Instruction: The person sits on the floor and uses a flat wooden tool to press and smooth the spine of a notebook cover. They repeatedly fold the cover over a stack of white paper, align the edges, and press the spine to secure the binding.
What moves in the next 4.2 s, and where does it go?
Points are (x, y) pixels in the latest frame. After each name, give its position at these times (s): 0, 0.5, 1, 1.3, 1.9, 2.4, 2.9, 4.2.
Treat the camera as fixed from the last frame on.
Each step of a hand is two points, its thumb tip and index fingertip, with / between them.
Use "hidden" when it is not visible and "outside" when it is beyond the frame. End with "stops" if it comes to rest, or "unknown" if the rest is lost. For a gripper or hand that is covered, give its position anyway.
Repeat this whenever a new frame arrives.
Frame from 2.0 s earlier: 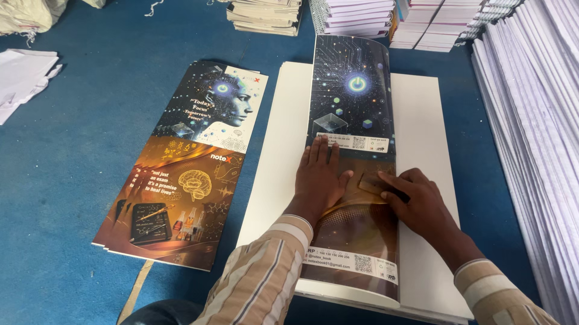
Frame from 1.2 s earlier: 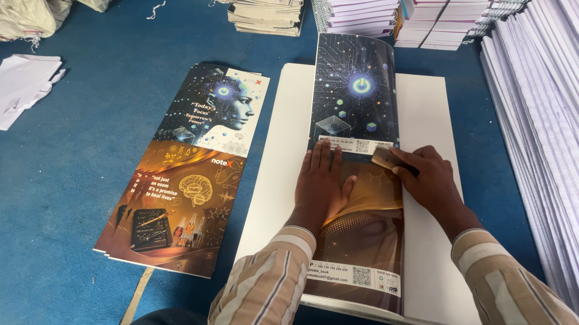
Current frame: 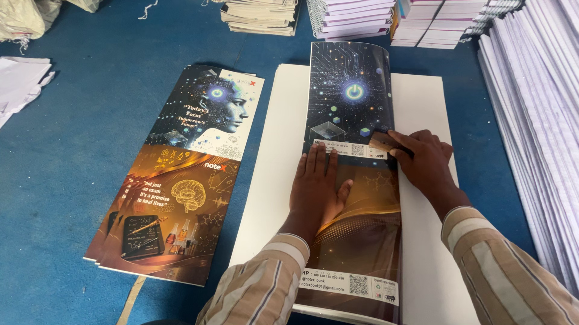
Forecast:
flat wooden tool: (388, 144) (387, 134) (388, 126) (387, 121) (389, 113) (389, 104) (390, 99) (392, 85)
right hand: (394, 153)/(392, 135) (393, 143)/(392, 126) (393, 134)/(392, 118) (393, 130)/(392, 114) (393, 122)/(394, 106) (393, 113)/(395, 99) (393, 106)/(397, 93) (394, 92)/(401, 80)

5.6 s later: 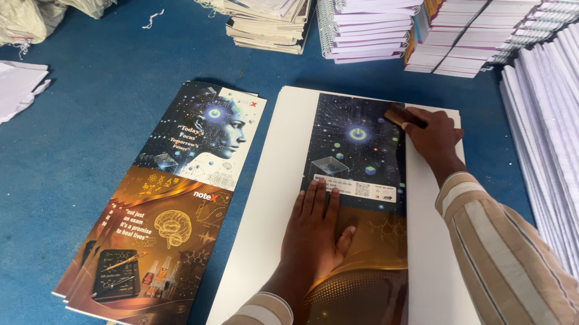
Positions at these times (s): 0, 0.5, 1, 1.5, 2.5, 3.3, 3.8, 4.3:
flat wooden tool: (403, 117) (403, 129) (402, 137) (401, 147) (401, 166) (398, 182) (396, 192) (393, 202)
right hand: (405, 127)/(408, 112) (406, 138)/(408, 121) (404, 146)/(406, 130) (403, 158)/(405, 141) (402, 176)/(404, 158) (400, 192)/(401, 172) (398, 204)/(399, 182) (397, 214)/(397, 192)

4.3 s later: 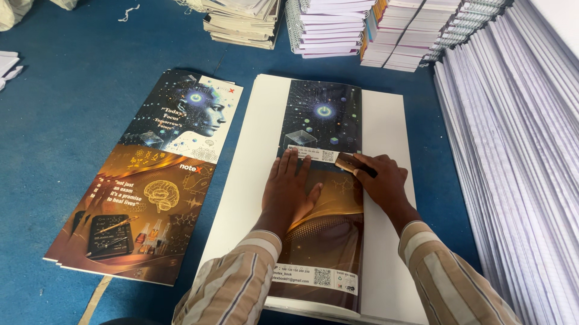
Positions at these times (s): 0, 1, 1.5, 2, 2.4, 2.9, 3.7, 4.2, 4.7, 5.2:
flat wooden tool: (353, 164) (352, 185) (350, 204) (350, 219) (349, 231) (349, 242) (350, 268) (353, 283) (355, 295) (358, 303)
right hand: (357, 173)/(356, 157) (355, 194)/(354, 176) (354, 212)/(352, 193) (353, 227)/(350, 208) (352, 239)/(350, 220) (353, 251)/(348, 231) (357, 278)/(347, 254) (360, 292)/(344, 270) (364, 305)/(347, 283) (367, 311)/(349, 291)

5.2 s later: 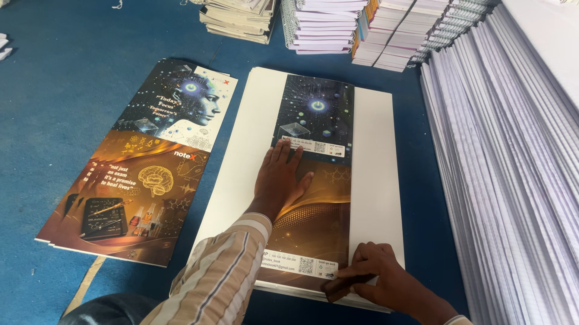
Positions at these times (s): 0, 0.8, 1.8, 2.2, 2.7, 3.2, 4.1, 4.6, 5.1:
flat wooden tool: (344, 285) (341, 278) (339, 236) (340, 215) (357, 193) (411, 184) (410, 201) (414, 198) (414, 198)
left hand: (311, 172)/(298, 145) (305, 168)/(297, 156) (303, 173)/(300, 167) (303, 173)/(298, 167) (306, 174)/(296, 174) (304, 171)/(297, 168) (304, 173)/(300, 166) (306, 176)/(306, 160) (347, 191)/(309, 174)
right hand: (352, 292)/(336, 274) (349, 288)/(334, 266) (341, 246)/(337, 223) (342, 223)/(342, 205) (357, 202)/(363, 183) (410, 193)/(420, 184) (414, 212)/(418, 203) (394, 188)/(402, 190) (387, 195)/(404, 189)

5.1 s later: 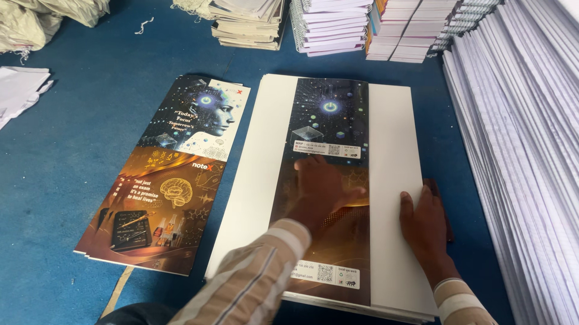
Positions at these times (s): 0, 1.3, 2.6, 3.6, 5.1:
folded printed notebook cover: (327, 173) (328, 169) (246, 159) (191, 155) (181, 161)
left hand: (361, 193)/(321, 177) (371, 170)/(352, 176) (235, 113)/(239, 86) (156, 139)/(153, 121) (143, 146)/(142, 138)

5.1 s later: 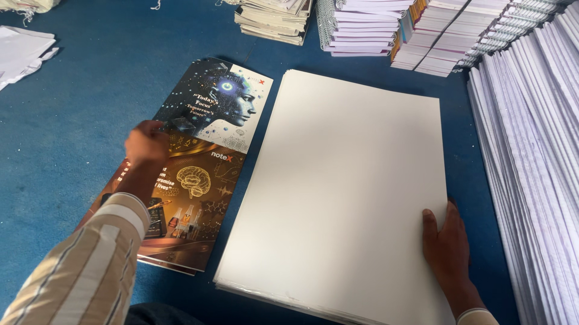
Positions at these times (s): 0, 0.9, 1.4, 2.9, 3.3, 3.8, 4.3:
large white sheet: (348, 183) (351, 185) (353, 184) (355, 185) (360, 186) (368, 176) (368, 176)
left hand: (159, 134)/(158, 125) (254, 163)/(253, 152) (261, 169)/(257, 154) (263, 161)/(264, 160) (263, 160)/(265, 159) (264, 158)/(263, 156) (263, 154)/(261, 156)
right hand: (427, 212)/(451, 203) (428, 213)/(453, 203) (431, 210)/(454, 206) (441, 215)/(448, 208) (443, 211)/(455, 198) (448, 207)/(452, 194) (448, 208)/(451, 195)

